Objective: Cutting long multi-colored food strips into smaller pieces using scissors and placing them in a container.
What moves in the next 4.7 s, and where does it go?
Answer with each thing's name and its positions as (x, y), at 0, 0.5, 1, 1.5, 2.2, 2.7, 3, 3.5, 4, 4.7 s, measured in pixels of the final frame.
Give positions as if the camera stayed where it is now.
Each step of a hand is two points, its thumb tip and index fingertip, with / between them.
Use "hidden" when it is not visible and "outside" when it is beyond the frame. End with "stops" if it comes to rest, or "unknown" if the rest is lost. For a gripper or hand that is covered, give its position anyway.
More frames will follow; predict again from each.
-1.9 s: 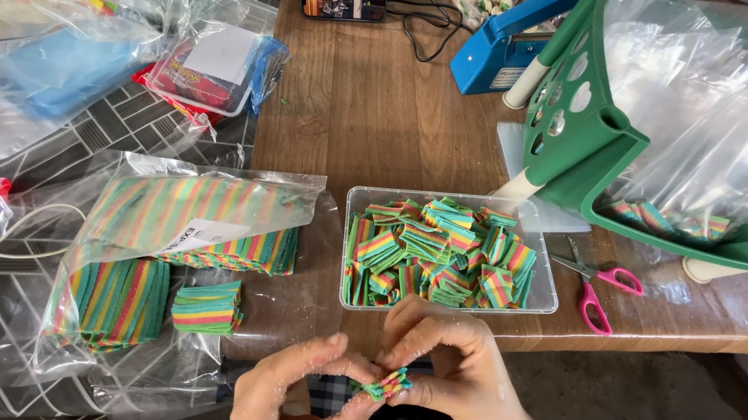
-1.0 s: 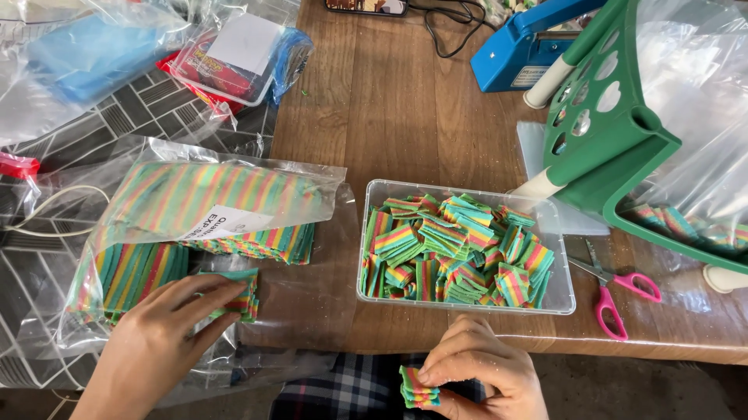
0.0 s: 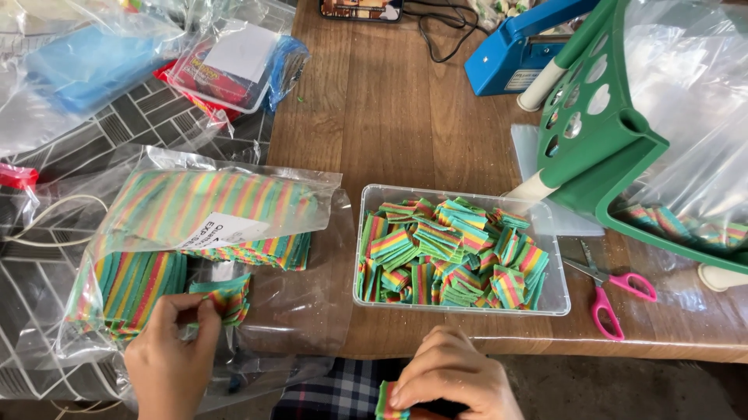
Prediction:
bunch of rainbow candy strips: (392, 402) (254, 381) (357, 386) (369, 389) (374, 397) (373, 399) (384, 405) (399, 354) (401, 348) (416, 356)
rainbow candy strip: (222, 297) (215, 296) (352, 355) (368, 367) (370, 378) (370, 382) hidden hidden hidden hidden
left hand: (201, 305)/(199, 303) (187, 306)/(186, 300) (332, 369)/(342, 358) (341, 374)/(354, 372) (347, 387)/(361, 377) (350, 391)/(360, 383) (357, 406)/(376, 406) (392, 374)/(377, 364) (439, 374)/(378, 291) (414, 384)/(431, 362)
right hand: (393, 406)/(392, 401) (261, 377)/(256, 368) (356, 390)/(360, 369) (370, 392)/(388, 372) (377, 402)/(390, 384) (373, 402)/(392, 385) (388, 402)/(379, 345) (410, 364)/(424, 348) (404, 362)/(434, 349) (478, 376)/(471, 288)

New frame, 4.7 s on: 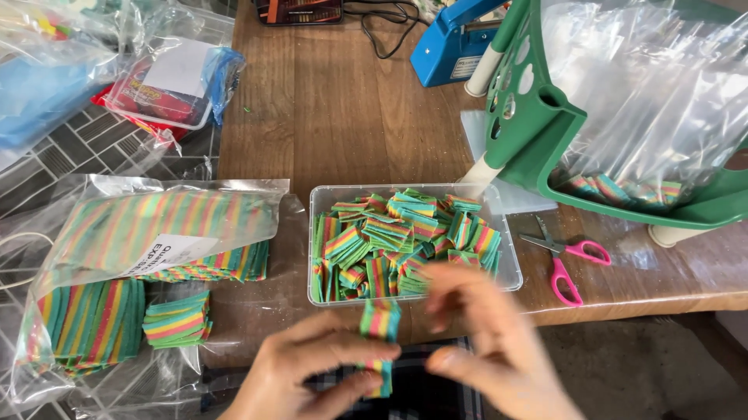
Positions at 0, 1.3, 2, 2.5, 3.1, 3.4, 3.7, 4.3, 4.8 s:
pink-handled scissors: (562, 257) (519, 331) (491, 306) (495, 307) (501, 309) (504, 297) (547, 295) (571, 269) (570, 263)
bunch of rainbow candy strips: (378, 348) (419, 283) (431, 276) (434, 280) (432, 280) (433, 281) hidden hidden hidden
left hand: (378, 375)/(391, 351) (397, 307)/(449, 273) (422, 298)/(465, 249) (426, 305)/(472, 254) (424, 307)/(468, 262) (421, 308)/(482, 248) (402, 247)/(429, 245) (398, 266)/(404, 265) (409, 292)/(425, 227)
right hand: (433, 359)/(424, 275) (520, 401)/(514, 327) (488, 363)/(496, 308) (490, 371)/(518, 309) (491, 358)/(529, 324) (510, 316)/(556, 301) (538, 326)/(576, 310) (575, 299)/(593, 254) (453, 255)/(443, 227)

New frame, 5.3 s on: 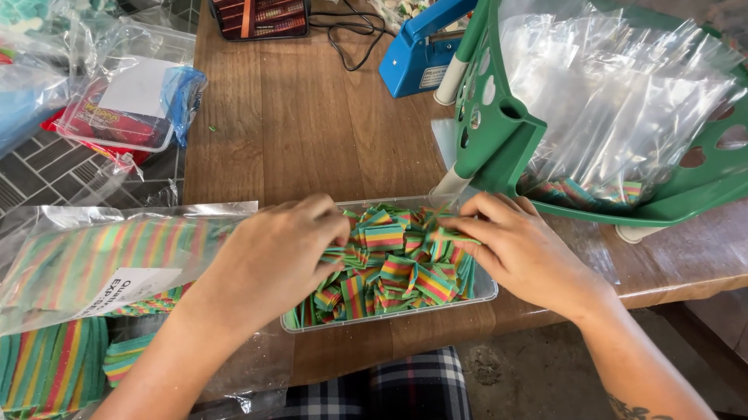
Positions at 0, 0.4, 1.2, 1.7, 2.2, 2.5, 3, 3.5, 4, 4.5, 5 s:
clear plastic tub of candy pieces: (388, 261) (388, 261) (379, 272) (370, 259) stops
small stack of rainbow candy strips: (126, 358) (126, 358) (126, 358) (126, 358) (126, 358) (136, 359) (192, 392) (238, 383) (277, 367) (117, 363) (107, 361)
left hand: (338, 266)/(329, 248) (314, 270)/(319, 228) (273, 312)/(260, 259) (283, 316)/(279, 278) (113, 390)/(119, 365) (155, 379)/(150, 344) (196, 393)/(209, 378) (275, 365)/(279, 350) (302, 348)/(308, 337) (112, 355)/(96, 353) (228, 358)/(231, 343)
right hand: (457, 244)/(439, 223) (485, 245)/(490, 213) (487, 262)/(491, 225) (434, 264)/(435, 230) (371, 286)/(361, 262) (392, 307)/(381, 290) (283, 379)/(269, 346) (304, 342)/(296, 336) (342, 344)/(334, 339) (387, 310)/(391, 299) (375, 318)/(385, 304)

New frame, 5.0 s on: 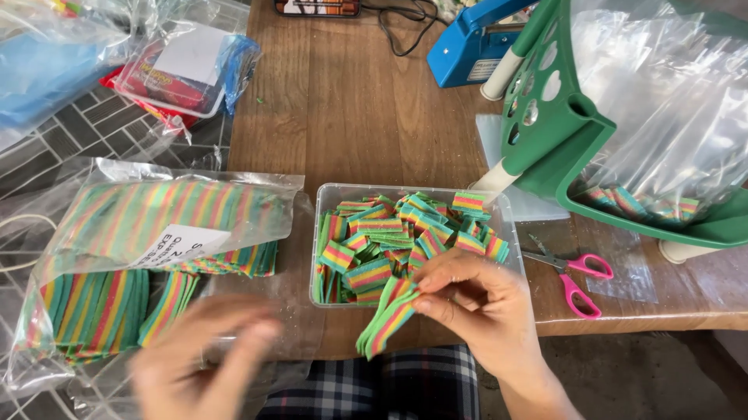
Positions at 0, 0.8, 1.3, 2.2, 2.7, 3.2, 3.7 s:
bunch of rainbow candy strips: (389, 316) (389, 348) (442, 403) (418, 343) (421, 347) stops
left hand: (271, 325)/(274, 310) (384, 334)/(378, 329) (266, 252)/(270, 245) (406, 350)/(404, 343) (408, 357)/(409, 343) (404, 344)/(404, 338) (410, 340)/(411, 340)
right hand: (417, 304)/(429, 291) (413, 359)/(413, 362) (477, 402)/(474, 397) (419, 347)/(433, 337) (423, 345)/(439, 329) (421, 343)/(439, 328) (431, 340)/(443, 328)

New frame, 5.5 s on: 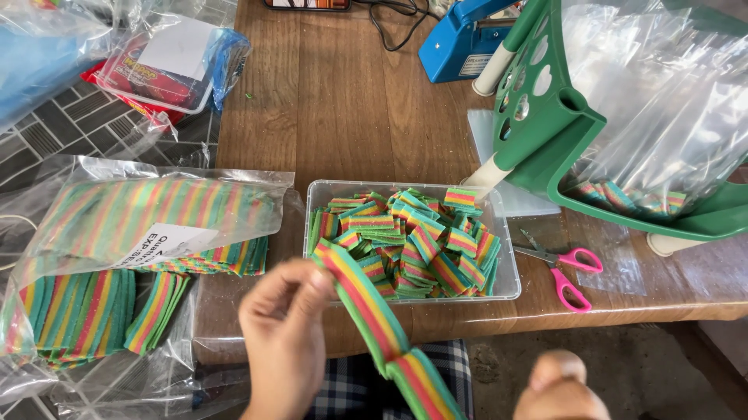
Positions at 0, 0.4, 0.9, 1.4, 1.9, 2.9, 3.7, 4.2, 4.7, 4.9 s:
bunch of rainbow candy strips: (395, 356) (435, 371) (440, 359) (426, 367) (441, 369) (433, 389) (419, 389) (404, 388) (352, 390) (365, 374)
rainbow candy strip: hidden hidden hidden hidden hidden hidden hidden (156, 298) (320, 338) (362, 339)
left hand: (319, 277)/(323, 272) (421, 349)/(418, 339) (422, 358)/(431, 351) (435, 380)/(430, 356) (426, 380)/(426, 360) (417, 410)/(414, 381) (175, 310)/(159, 281) (144, 302)/(144, 295) (301, 345)/(304, 329) (350, 357)/(352, 342)
right hand: (533, 419)/outside (464, 403)/(459, 392) (440, 367)/(457, 354) (438, 370)/(451, 357) (436, 377)/(438, 354) (447, 395)/(444, 371) (429, 400)/(429, 380) (407, 399)/(408, 376) (351, 398)/(356, 367) (360, 377)/(366, 343)

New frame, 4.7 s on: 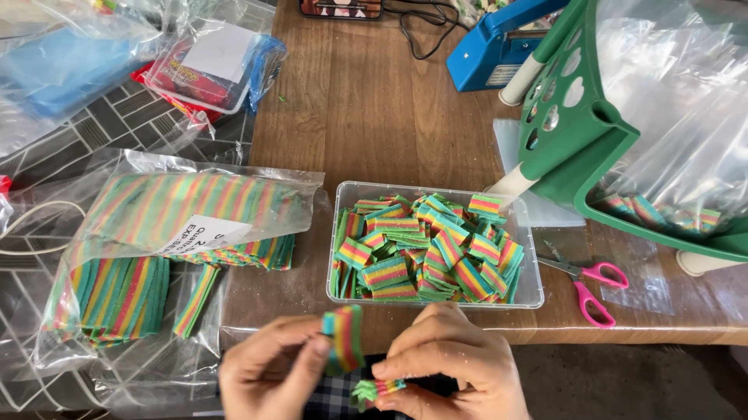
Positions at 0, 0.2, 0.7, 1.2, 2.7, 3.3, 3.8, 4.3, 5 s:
bunch of rainbow candy strips: (376, 390) (389, 375) (403, 369) (401, 372) (405, 366) (398, 370) (407, 396) (428, 396) (437, 395)
rainbow candy strip: (342, 338) (385, 341) (404, 347) (400, 349) (410, 348) (401, 348) (367, 341) (430, 373) (441, 377)
left hand: (323, 344)/(327, 328) (373, 359)/(374, 344) (383, 364)/(394, 347) (380, 369)/(391, 354) (381, 363)/(393, 351) (395, 371)/(391, 358) (333, 322)/(337, 323) (408, 377)/(420, 366) (423, 393)/(431, 379)
right hand: (375, 398)/(380, 368) (384, 378)/(391, 345) (396, 379)/(409, 349) (392, 378)/(408, 349) (406, 368)/(420, 357) (401, 372)/(407, 363) (440, 407)/outside (467, 416)/(457, 407) (436, 407)/(451, 385)

